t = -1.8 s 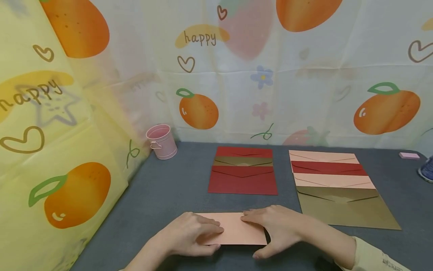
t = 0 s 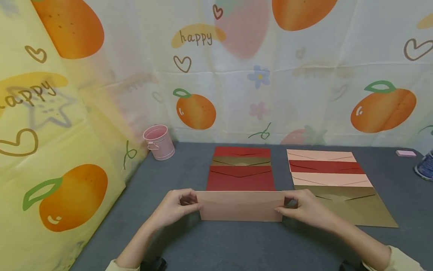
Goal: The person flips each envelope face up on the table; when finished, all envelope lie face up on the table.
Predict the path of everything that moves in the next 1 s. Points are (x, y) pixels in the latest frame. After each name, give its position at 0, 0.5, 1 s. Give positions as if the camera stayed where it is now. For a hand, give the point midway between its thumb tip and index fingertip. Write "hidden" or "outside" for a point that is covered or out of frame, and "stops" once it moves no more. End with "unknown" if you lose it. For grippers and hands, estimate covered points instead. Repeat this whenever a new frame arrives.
pale pink envelope: (241, 205) (239, 190) hidden
left hand: (198, 203) (201, 182) unknown
right hand: (273, 209) (268, 187) unknown

